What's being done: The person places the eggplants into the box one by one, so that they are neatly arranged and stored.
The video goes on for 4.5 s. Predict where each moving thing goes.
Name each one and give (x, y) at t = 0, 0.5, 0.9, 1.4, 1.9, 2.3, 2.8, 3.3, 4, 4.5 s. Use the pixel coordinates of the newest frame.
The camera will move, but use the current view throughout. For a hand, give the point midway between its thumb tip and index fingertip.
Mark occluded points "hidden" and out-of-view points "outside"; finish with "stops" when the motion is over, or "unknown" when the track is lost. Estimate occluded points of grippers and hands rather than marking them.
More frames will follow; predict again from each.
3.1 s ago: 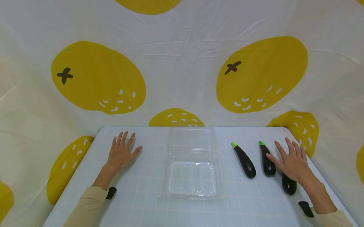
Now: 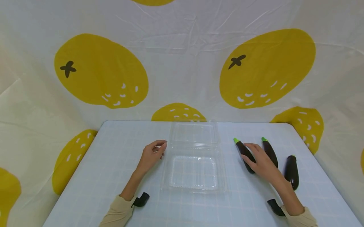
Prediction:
dark purple eggplant with green stem: (246, 155) (246, 155) (246, 155) (245, 155) (245, 153) (245, 150) (241, 147) (234, 146) (221, 149) (211, 151)
right hand: (244, 151) (244, 155) (247, 156) (247, 158) (248, 156) (247, 154) (245, 151) (238, 150) (224, 152) (214, 155)

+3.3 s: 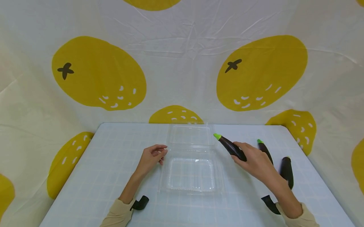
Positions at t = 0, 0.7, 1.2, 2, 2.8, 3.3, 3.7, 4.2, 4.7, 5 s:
dark purple eggplant with green stem: (231, 148) (218, 150) (209, 152) (198, 161) (193, 170) (191, 176) (191, 179) (190, 182) stops
right hand: (234, 151) (222, 153) (211, 157) (200, 164) (197, 173) (195, 179) (194, 183) stops

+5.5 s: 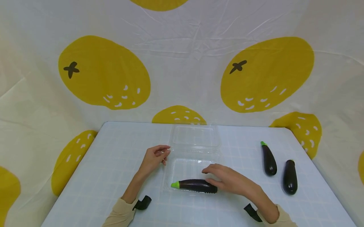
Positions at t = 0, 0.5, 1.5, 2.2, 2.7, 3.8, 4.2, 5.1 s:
dark purple eggplant with green stem: (269, 159) (269, 159) (269, 159) (269, 159) (269, 159) (270, 156) (267, 157) (261, 159)
right hand: (205, 179) (211, 172) (230, 158) (248, 153) (258, 153) (269, 158) (269, 159) (264, 160)

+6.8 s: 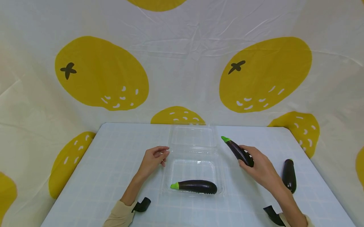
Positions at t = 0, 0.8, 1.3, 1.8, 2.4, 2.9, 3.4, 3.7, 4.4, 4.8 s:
dark purple eggplant with green stem: (239, 152) (220, 153) (209, 156) (200, 162) (195, 169) (194, 172) (194, 173) stops
right hand: (241, 155) (222, 156) (211, 160) (202, 166) (197, 173) (196, 174) (194, 175) (194, 175) (203, 168) (213, 163)

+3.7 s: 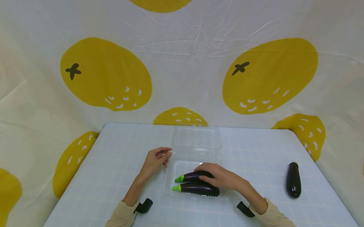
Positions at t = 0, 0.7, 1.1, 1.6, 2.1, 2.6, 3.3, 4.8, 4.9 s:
right hand: (196, 177) (205, 170) (216, 164) (229, 162) (243, 161) (259, 162) (281, 166) (297, 177) (298, 177)

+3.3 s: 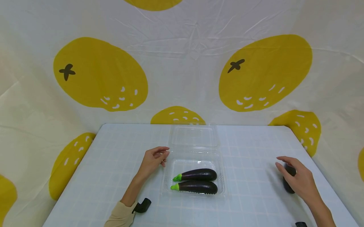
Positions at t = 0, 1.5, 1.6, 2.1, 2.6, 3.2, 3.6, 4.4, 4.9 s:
dark purple eggplant with green stem: (289, 173) (293, 176) (293, 177) (295, 176) (295, 175) (293, 173) (287, 169) (272, 162) (259, 159)
right hand: (278, 163) (293, 173) (294, 173) (296, 173) (298, 175) (294, 170) (290, 167) (272, 160) (259, 158)

